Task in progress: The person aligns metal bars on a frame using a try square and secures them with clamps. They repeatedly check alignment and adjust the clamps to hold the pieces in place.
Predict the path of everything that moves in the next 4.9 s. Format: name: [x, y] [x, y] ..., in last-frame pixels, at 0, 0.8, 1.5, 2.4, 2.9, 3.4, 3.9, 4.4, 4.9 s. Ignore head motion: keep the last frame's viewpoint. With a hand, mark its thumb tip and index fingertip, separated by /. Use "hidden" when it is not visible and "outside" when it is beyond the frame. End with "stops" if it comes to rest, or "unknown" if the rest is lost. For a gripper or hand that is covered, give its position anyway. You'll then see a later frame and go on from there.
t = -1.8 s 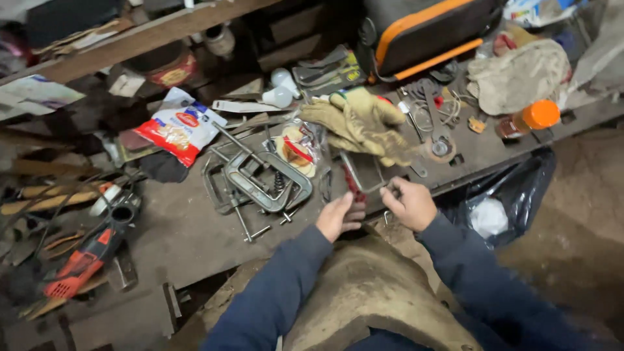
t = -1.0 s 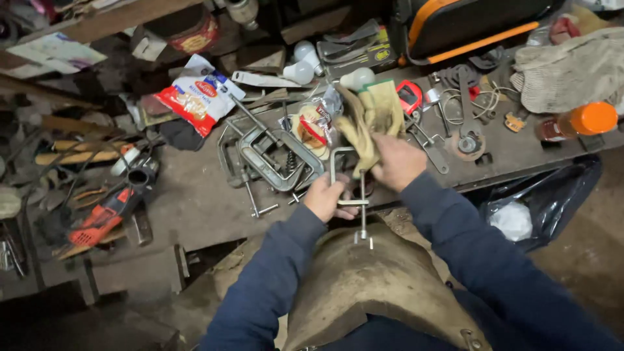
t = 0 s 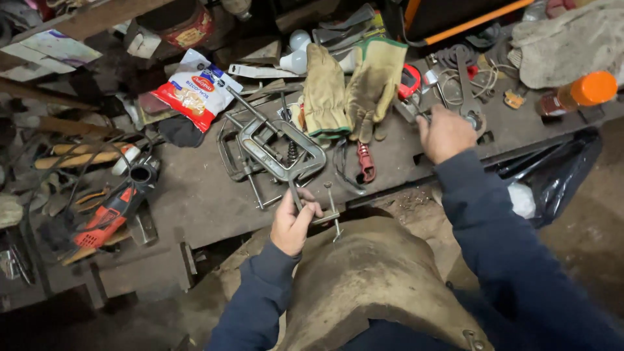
light metal C-clamp: [312, 205] [346, 299] outside outside outside outside outside outside outside
darker metal C-clamp: [413, 110] outside outside outside outside outside outside outside outside
left hand: [311, 205]/[312, 199] [334, 308]/[337, 301] outside outside outside outside outside outside outside
right hand: [417, 120]/[434, 118] outside outside outside outside outside outside outside outside

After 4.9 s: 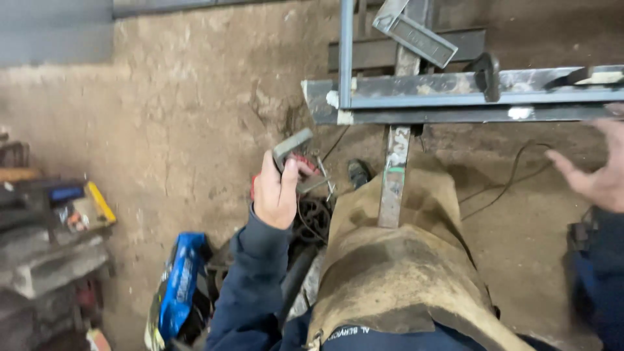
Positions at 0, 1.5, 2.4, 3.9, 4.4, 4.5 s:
light metal C-clamp: [300, 158] outside [369, 58] [357, 79] stops
left hand: [292, 160]/[295, 150] outside [376, 41]/[381, 51] [368, 52]/[373, 56] stops
right hand: [556, 155]/[590, 130] [367, 149]/[375, 149] [344, 105]/[347, 103] [303, 126]/[308, 124] stops

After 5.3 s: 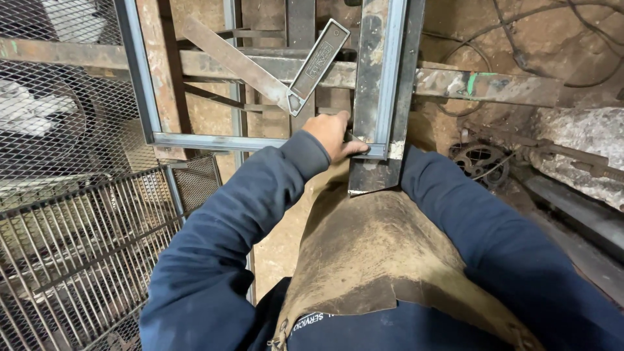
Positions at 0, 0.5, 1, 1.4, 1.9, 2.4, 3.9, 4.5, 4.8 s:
left hand: [367, 148]/[342, 125] [365, 150]/[345, 125] [365, 151]/[346, 122] [364, 151]/[345, 121] [364, 150]/[342, 122] [364, 152]/[340, 137] [364, 155]/[336, 134] [319, 193]/[305, 177] [317, 198]/[305, 186]
right hand: [394, 205]/[391, 197] [395, 206]/[392, 198] [394, 206]/[392, 198] [392, 208]/[390, 199] [392, 206]/[390, 198] [394, 205]/[392, 196] [403, 173]/[406, 166] [382, 181]/[375, 170] [389, 172]/[382, 154]

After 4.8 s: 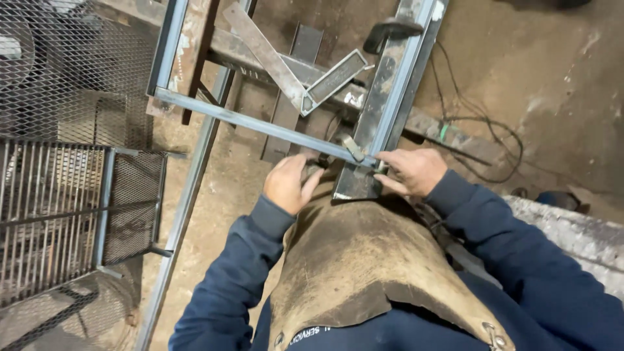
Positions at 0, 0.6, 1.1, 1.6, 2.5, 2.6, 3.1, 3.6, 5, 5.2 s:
darker metal C-clamp: hidden outside outside [297, 105] [197, 87] [199, 90] [208, 92] [217, 97] [196, 84] [194, 83]
left hand: [320, 171]/[312, 158] [353, 185]/[342, 179] [357, 154]/[340, 143] [320, 123]/[298, 124] [204, 74]/[200, 98] [208, 80]/[199, 101] [202, 84]/[170, 80] [207, 78]/[171, 82] [193, 75]/[173, 84] [195, 75]/[173, 84]
right hand: [382, 166]/[381, 150] outside outside [307, 96]/[270, 74] [223, 89]/[212, 85] [224, 87]/[211, 88] [239, 92]/[232, 91] [239, 100]/[226, 93] [220, 76]/[200, 92] [217, 75]/[198, 90]

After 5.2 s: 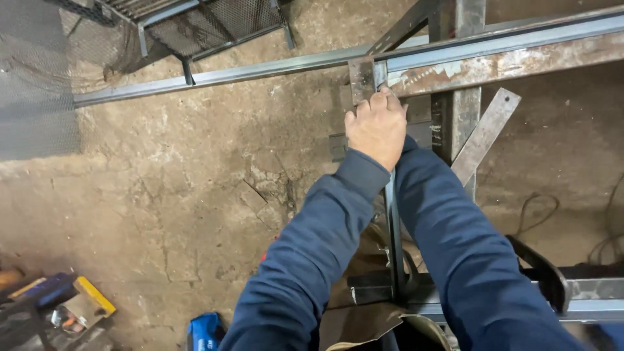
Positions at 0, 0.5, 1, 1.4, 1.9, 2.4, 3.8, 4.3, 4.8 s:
left hand: [404, 111]/[384, 90] [405, 111]/[386, 94] [406, 109]/[387, 93] [407, 107]/[388, 90] [402, 106]/[387, 90] [398, 103]/[384, 86] [395, 112]/[389, 83] [421, 102]/[408, 85] [421, 101]/[412, 93]
right hand: [405, 100]/[380, 87] [406, 102]/[388, 92] [416, 104]/[398, 91] [436, 91]/[417, 79] [482, 88]/[458, 74] [530, 127]/[500, 109] unknown

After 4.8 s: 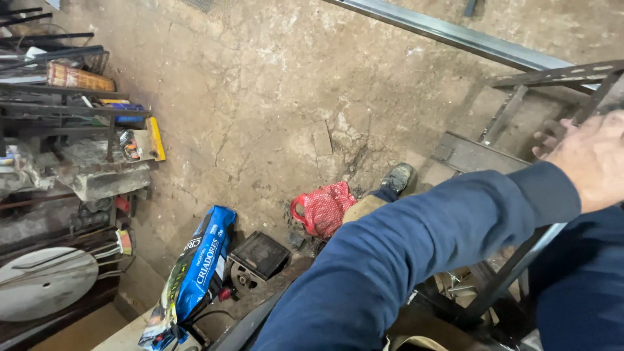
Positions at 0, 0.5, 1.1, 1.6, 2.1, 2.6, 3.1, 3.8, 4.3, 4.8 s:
metal try square: outside outside outside outside outside [612, 307] outside [500, 339] [500, 338] [495, 335]
left hand: outside/[623, 151] outside outside outside outside [535, 222]/[537, 200] [411, 266]/[406, 256] [405, 275]/[397, 262] [405, 276]/[397, 264] [409, 280]/[402, 268]
right hand: outside/[613, 108] outside [620, 167]/[614, 159] [582, 160]/[580, 158] [577, 335]/outside [573, 345]/outside outside outside outside outside

